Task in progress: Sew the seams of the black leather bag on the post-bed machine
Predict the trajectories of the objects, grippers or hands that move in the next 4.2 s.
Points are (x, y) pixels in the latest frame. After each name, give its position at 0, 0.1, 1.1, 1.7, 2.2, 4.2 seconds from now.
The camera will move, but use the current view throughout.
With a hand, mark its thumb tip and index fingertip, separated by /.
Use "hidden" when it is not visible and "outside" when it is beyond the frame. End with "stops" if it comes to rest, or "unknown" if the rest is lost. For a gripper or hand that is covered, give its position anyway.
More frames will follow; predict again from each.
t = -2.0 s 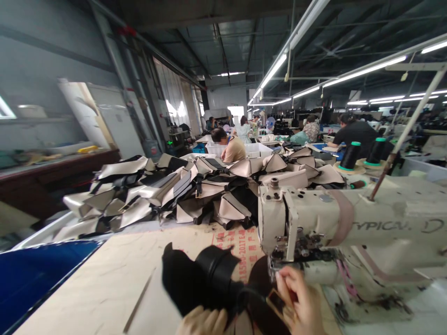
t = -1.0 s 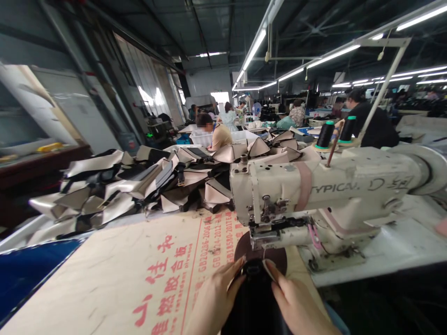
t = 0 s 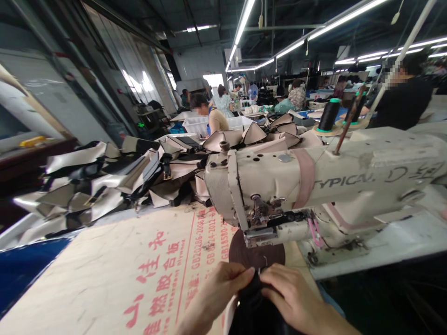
black leather bag with beige lining: (255, 310) (254, 312) (244, 303) (242, 296) (244, 301) (253, 312)
left hand: (257, 268)/(241, 291) (256, 270)/(243, 294) (229, 283)/(241, 266) (232, 272)/(241, 269) (227, 283)/(235, 267) (230, 301)/(249, 284)
right hand: (264, 289)/(261, 289) (265, 291)/(259, 284) (263, 274)/(246, 255) (254, 267)/(244, 269) (249, 265)/(245, 268) (258, 294)/(265, 305)

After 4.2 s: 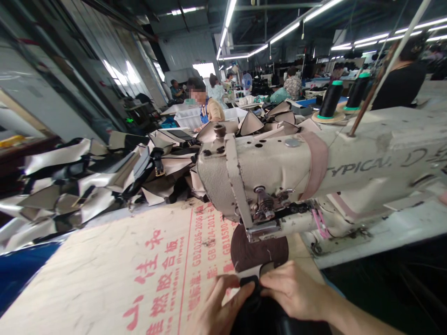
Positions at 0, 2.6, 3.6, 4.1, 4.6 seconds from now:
black leather bag with beige lining: (260, 312) (188, 277) (191, 277) (190, 283) (192, 284)
left hand: (234, 303)/(254, 283) (243, 265)/(239, 263) (240, 226)/(234, 231) (242, 226)/(235, 223) (242, 225)/(233, 223)
right hand: (264, 292)/(271, 302) (246, 238)/(244, 245) (247, 237)/(241, 244) (247, 237)/(245, 244) (247, 232)/(242, 241)

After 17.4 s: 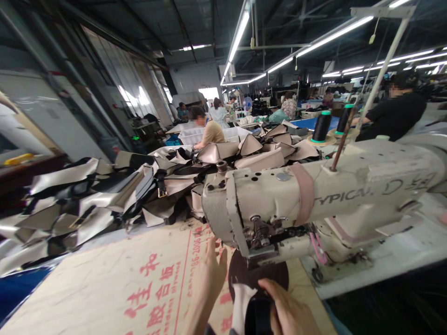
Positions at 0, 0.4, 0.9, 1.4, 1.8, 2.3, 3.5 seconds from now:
black leather bag with beige lining: (254, 315) (256, 331) outside outside outside outside outside
right hand: (280, 314)/(258, 282) (279, 317)/(256, 285) (267, 304)/(254, 297) (252, 309)/(254, 306) (252, 314)/(265, 315) (252, 305)/(247, 305) (252, 299)/(255, 307)

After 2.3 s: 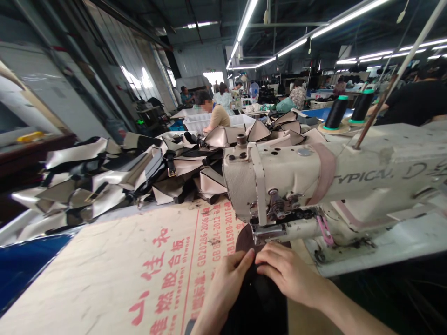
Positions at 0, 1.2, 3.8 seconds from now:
black leather bag with beige lining: (257, 300) (258, 310) (194, 248)
left hand: (254, 253)/(251, 274) (241, 295)/(246, 264) unknown
right hand: (260, 270)/(255, 270) (259, 266)/(262, 273) (257, 237)/(250, 244)

